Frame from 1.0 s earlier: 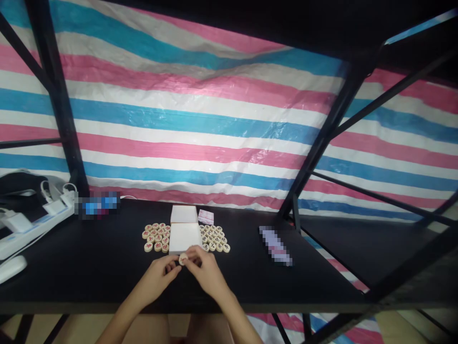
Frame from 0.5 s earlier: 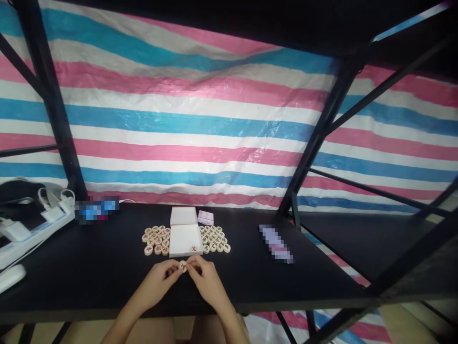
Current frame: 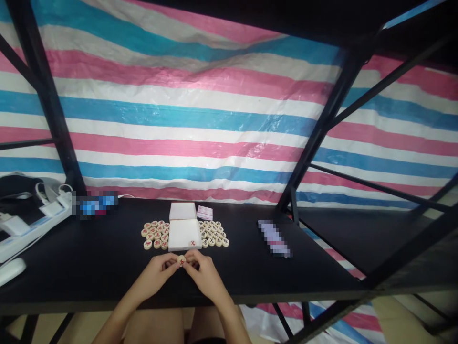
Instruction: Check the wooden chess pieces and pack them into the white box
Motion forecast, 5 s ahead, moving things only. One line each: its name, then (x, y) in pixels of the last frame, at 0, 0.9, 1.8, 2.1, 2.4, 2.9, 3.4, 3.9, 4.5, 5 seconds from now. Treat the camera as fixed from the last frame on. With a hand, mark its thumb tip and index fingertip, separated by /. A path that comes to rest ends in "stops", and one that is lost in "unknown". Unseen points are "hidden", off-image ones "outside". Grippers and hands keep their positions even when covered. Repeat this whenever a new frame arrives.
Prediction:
round wooden chess piece with red character: (181, 260) (183, 262) (183, 259) (182, 261) (180, 262) (180, 261) (180, 265) (180, 261) (193, 240) (193, 238)
left hand: (182, 263)/(185, 265) (182, 265)/(184, 272) (181, 262)/(181, 270) (183, 263)/(182, 269) (181, 266)/(178, 267) (180, 266)/(181, 261) (175, 268)/(180, 265) (177, 264)/(179, 260) (140, 239)/(139, 239) (147, 241)/(149, 239)
right hand: (184, 262)/(183, 263) (187, 259)/(182, 260) (185, 262)/(181, 259) (185, 266)/(178, 259) (184, 266)/(180, 263) (183, 266)/(180, 262) (185, 271)/(181, 267) (184, 265)/(181, 261) (194, 244)/(189, 240) (195, 245)/(191, 244)

